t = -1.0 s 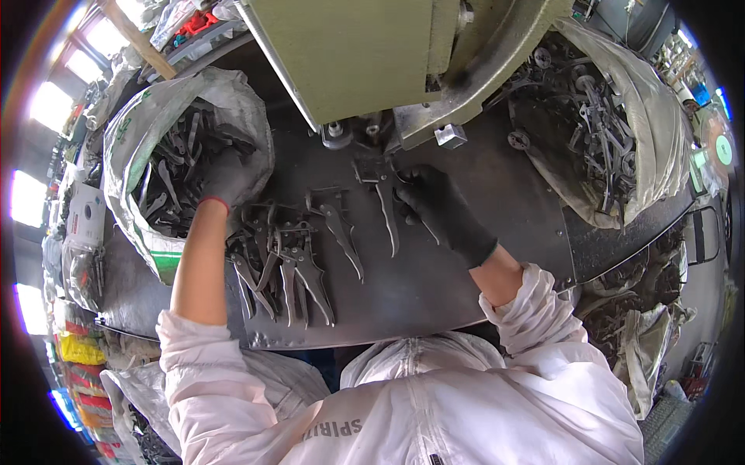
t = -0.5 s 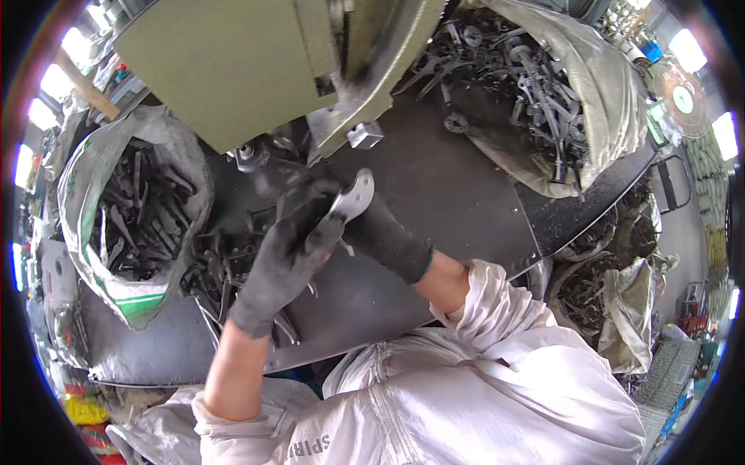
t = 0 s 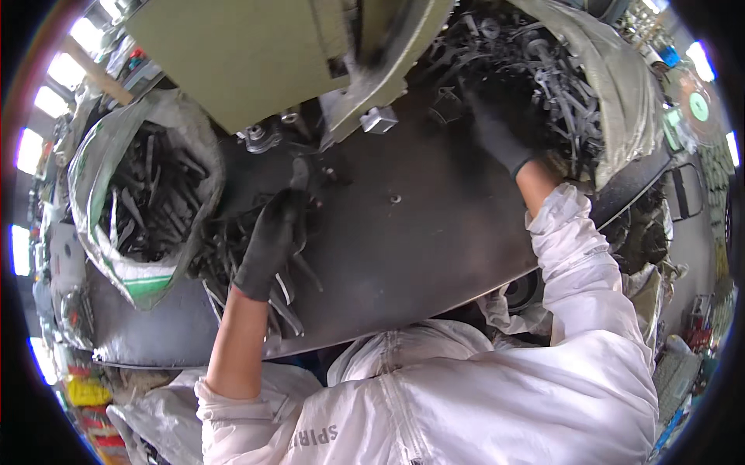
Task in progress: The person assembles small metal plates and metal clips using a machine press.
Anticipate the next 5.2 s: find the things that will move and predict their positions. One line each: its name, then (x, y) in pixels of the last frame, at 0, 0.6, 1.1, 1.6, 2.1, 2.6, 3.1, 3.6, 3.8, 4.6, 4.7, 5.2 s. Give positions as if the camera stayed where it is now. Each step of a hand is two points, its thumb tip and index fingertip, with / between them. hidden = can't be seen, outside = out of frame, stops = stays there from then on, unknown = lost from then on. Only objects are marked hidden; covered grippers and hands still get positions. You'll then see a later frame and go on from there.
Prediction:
metal lever plate with holes: (297, 183) (295, 180) (289, 207) (295, 203) (300, 188) (294, 221) (289, 256) stops
metal plier body with clip head: hidden (342, 166) (338, 179) (334, 176) (335, 179) hidden hidden hidden hidden (261, 228) stops
metal lever plate with holes: hidden hidden hidden hidden hidden (373, 196) (300, 184) (312, 172) (306, 183) (311, 200) (330, 201) (311, 241)
metal plier body with clip head: hidden hidden hidden hidden hidden hidden (425, 104) (348, 162) (338, 170) (344, 173) (350, 176) hidden
metal lever plate with holes: hidden hidden hidden hidden hidden hidden hidden hidden hidden hidden (194, 185) (344, 184)
left hand: (291, 194)/(306, 200) (307, 185)/(316, 182) (226, 170)/(227, 163) (175, 204)/(185, 192) (187, 187)/(177, 167) (359, 226)/(365, 212) (298, 202)/(306, 199) (306, 189)/(317, 180) (306, 196)/(306, 183) (192, 186)/(181, 172) (206, 195)/(195, 179) (332, 199)/(339, 191)
right hand: (472, 108)/(467, 88) (334, 166)/(328, 150) (349, 176)/(344, 172) (350, 183)/(346, 183) (337, 192)/(331, 185) (441, 54)/(450, 48) (430, 137)/(423, 105) (342, 170)/(333, 159) (348, 182)/(339, 166) (351, 187)/(346, 172) (354, 187)/(348, 179) (348, 186)/(341, 178)

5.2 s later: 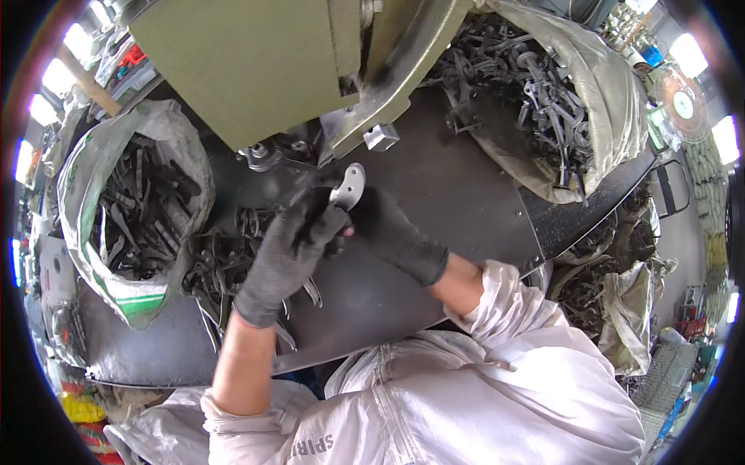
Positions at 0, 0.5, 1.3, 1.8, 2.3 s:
metal lever plate with holes: (314, 257) (296, 297) stops
metal lever plate with holes: (345, 198) (327, 216) (306, 193) (311, 214) (332, 222)
metal plier body with clip head: hidden (425, 107) (337, 184) (337, 180) (348, 192)
left hand: (334, 213)/(339, 205) (320, 226)/(321, 222) (299, 206)/(302, 200) (185, 168)/(176, 173) (175, 177)/(173, 176)
right hand: (345, 199)/(337, 190) (437, 110)/(427, 103) (345, 187)/(338, 180) (346, 191)/(338, 175) (353, 204)/(347, 195)

